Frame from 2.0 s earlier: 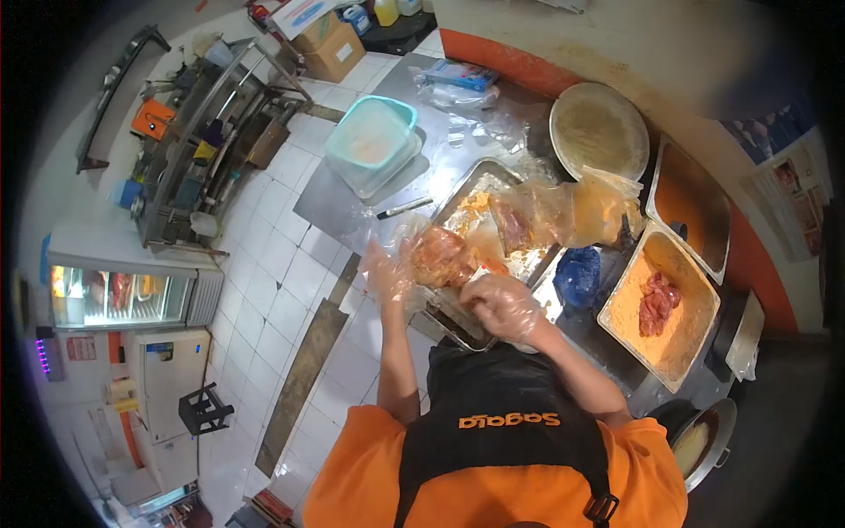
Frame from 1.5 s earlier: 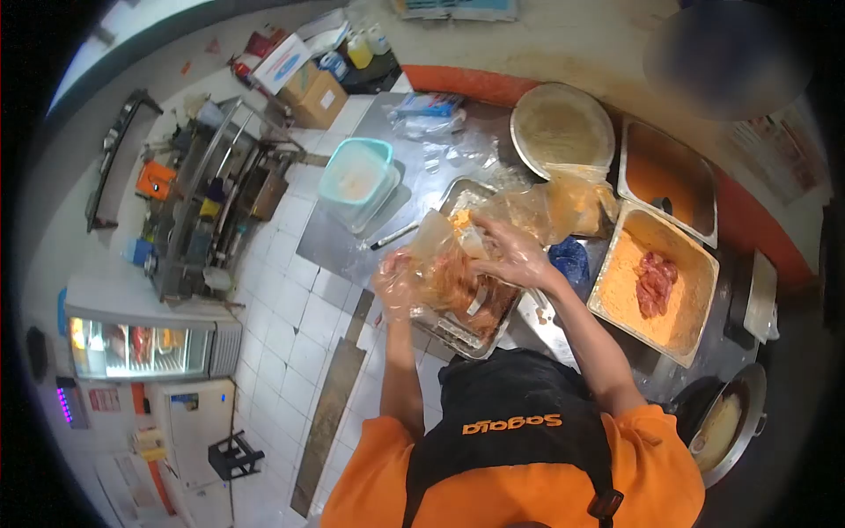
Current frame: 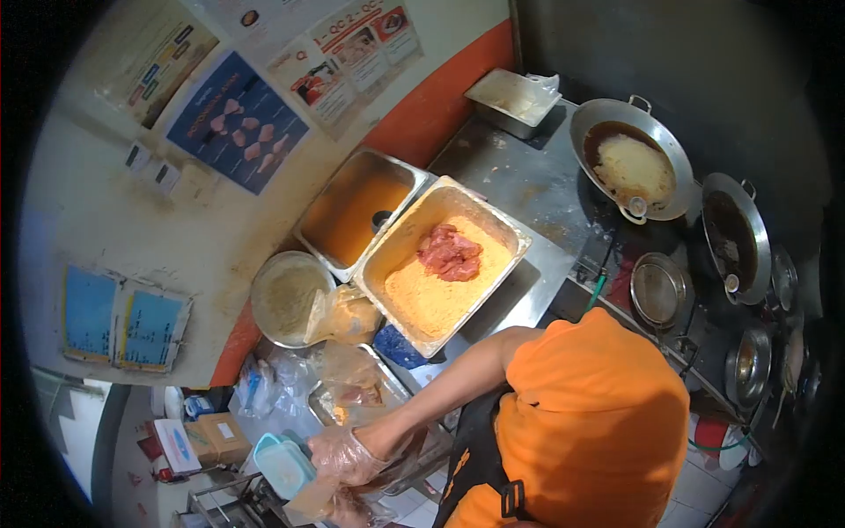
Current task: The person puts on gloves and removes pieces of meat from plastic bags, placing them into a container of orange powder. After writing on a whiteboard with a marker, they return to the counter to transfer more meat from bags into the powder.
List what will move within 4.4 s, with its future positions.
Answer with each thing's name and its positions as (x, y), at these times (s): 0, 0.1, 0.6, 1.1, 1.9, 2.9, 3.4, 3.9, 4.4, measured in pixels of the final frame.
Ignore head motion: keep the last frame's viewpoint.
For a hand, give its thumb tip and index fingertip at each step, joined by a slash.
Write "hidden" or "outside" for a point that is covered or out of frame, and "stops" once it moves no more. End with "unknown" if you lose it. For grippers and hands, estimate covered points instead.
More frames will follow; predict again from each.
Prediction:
large clear plastic meat bag: (346, 491) (346, 497) (366, 485) (366, 489) (328, 458) (342, 461) (346, 444) (359, 429) (374, 421)
raw chicken piece: hidden hidden hidden hidden hidden (368, 453) (372, 435) (385, 398) (399, 258)
left hand: (354, 465)/(330, 452) (359, 470)/(334, 456) (367, 508)/(342, 491) outside/(344, 525) (336, 466)/(338, 431) (334, 455)/(325, 439) (340, 455)/(334, 436) (339, 454)/(337, 429) (354, 448)/(349, 422)
right hand: (338, 483)/(339, 475) (340, 491)/(341, 483) (352, 492)/(340, 477) (363, 492)/(358, 470) (340, 468)/(329, 460) (363, 469)/(322, 468) (370, 448)/(343, 438) (358, 409)/(342, 405) (370, 318)/(358, 282)

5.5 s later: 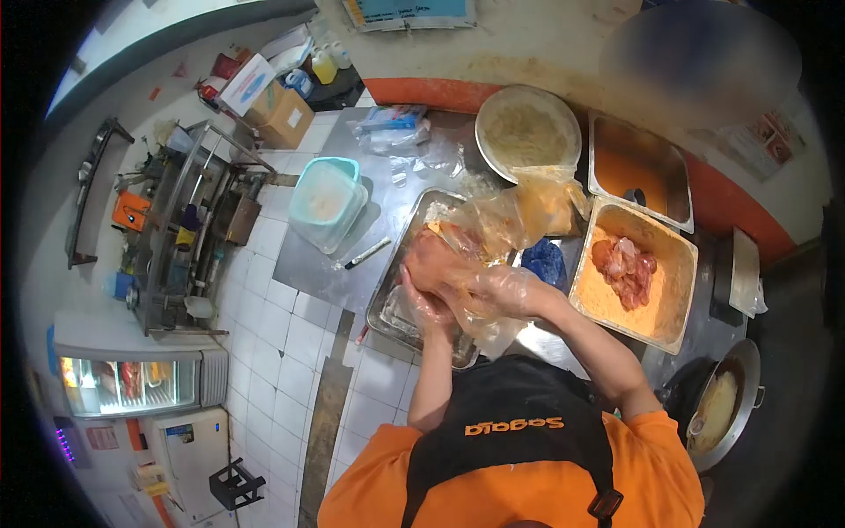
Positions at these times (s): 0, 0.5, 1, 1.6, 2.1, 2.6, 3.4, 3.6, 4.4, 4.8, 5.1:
large clear plastic meat bag: (452, 277) (436, 271) (451, 279) (479, 268) (464, 273) (464, 279) (482, 256) (498, 265) (424, 287) stops
raw chicken piece: hidden hidden (431, 263) (625, 232) (615, 301) (615, 301) (615, 301) (615, 301) (615, 301) (615, 301) hidden
raw chicken piece: hidden hidden hidden hidden hidden (440, 283) (535, 241) (578, 219) (612, 286) (612, 286) hidden
left hand: (401, 271)/(420, 253) (387, 266)/(404, 242) (398, 262)/(407, 242) (400, 261)/(420, 239) (387, 260)/(417, 230) (431, 258)/(436, 243) (432, 251)/(447, 236) (432, 255)/(444, 241) (375, 280)/(390, 267) (389, 278)/(397, 270) (393, 269)/(400, 264)
right hand: (473, 315)/(457, 278) (444, 283)/(419, 259) (445, 288)/(444, 274) (602, 227)/(609, 209) (504, 294)/(492, 276) (449, 293)/(420, 260) (527, 250)/(525, 230) (579, 218)/(578, 205) (465, 294)/(458, 284) (458, 306)/(436, 284) (448, 304)/(432, 283)

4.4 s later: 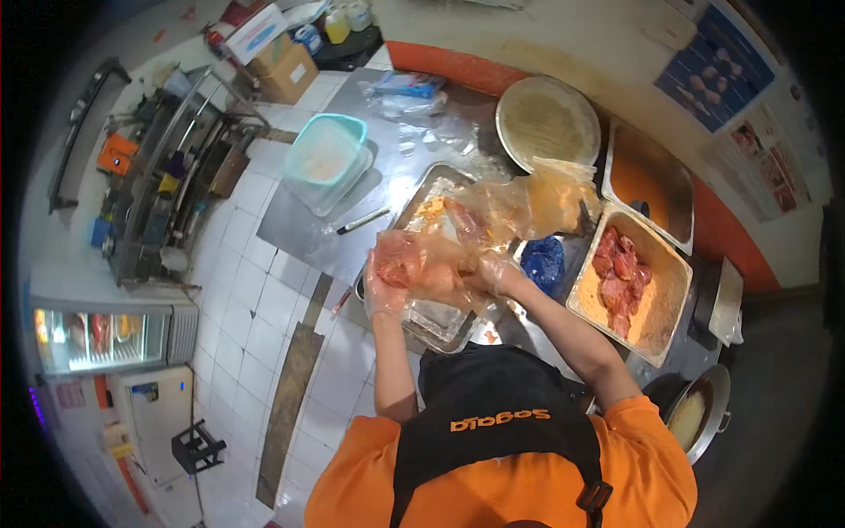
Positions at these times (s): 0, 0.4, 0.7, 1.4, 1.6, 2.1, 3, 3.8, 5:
large clear plastic meat bag: (422, 264) (423, 265) (417, 266) (418, 277) (436, 267) (439, 267) (429, 250) (441, 252) (456, 255)
raw chicken piece: hidden hidden hidden hidden hidden hidden (465, 234) (457, 244) (505, 247)
left hand: (371, 250)/(389, 239) (386, 250)/(395, 242) (393, 242)/(399, 237) (370, 246)/(398, 231) (398, 249)/(414, 238) (394, 244)/(420, 232) (377, 231)/(410, 217) (431, 250)/(449, 247) (403, 233)/(424, 221)
right hand: (465, 278)/(458, 266) (455, 289)/(436, 263) (445, 285)/(431, 262) (430, 295)/(412, 265) (424, 281)/(406, 264) (431, 277)/(419, 267) (440, 268)/(443, 225) (444, 281)/(437, 249) (532, 262)/(542, 236)

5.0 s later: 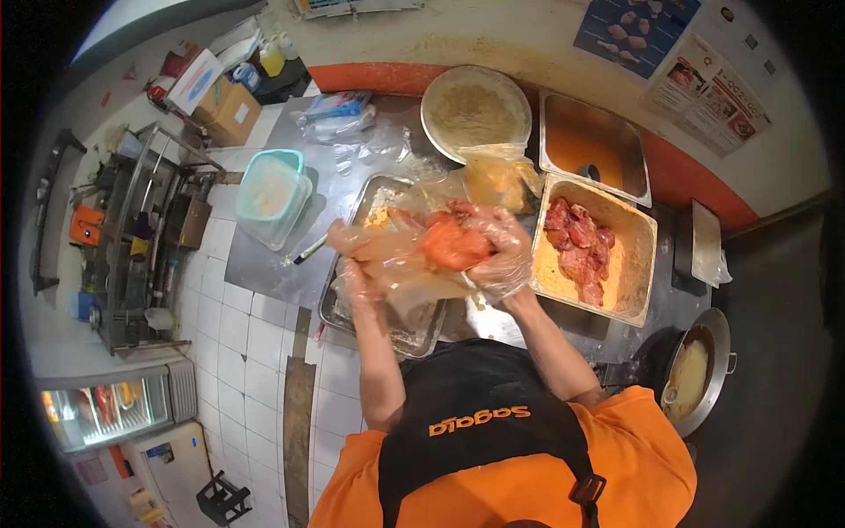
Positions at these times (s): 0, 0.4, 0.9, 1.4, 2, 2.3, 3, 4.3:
large clear plastic meat bag: (403, 260) (364, 292) (384, 243) (383, 302) (403, 278) (379, 276) (183, 261) hidden
stained clear plastic bag: (436, 195) (436, 195) (444, 200) (401, 263) (408, 260) (400, 258) (199, 250) hidden
raw chicken piece: (456, 242) (602, 225) (603, 244) (603, 244) (603, 244) hidden hidden hidden
left hand: (346, 250)/(366, 234) (354, 286)/(344, 275) (376, 246)/(373, 232) (381, 285)/(391, 266) (414, 302)/(421, 292) (355, 298)/(345, 268) (183, 269)/(186, 253) (267, 348)/(266, 342)
right hand: (465, 250)/(468, 222) (592, 236)/(603, 202) (469, 213)/(486, 196) (428, 302)/(417, 298) (413, 290)/(414, 269) (396, 266)/(401, 251) (255, 280)/(254, 252) (428, 267)/(427, 258)

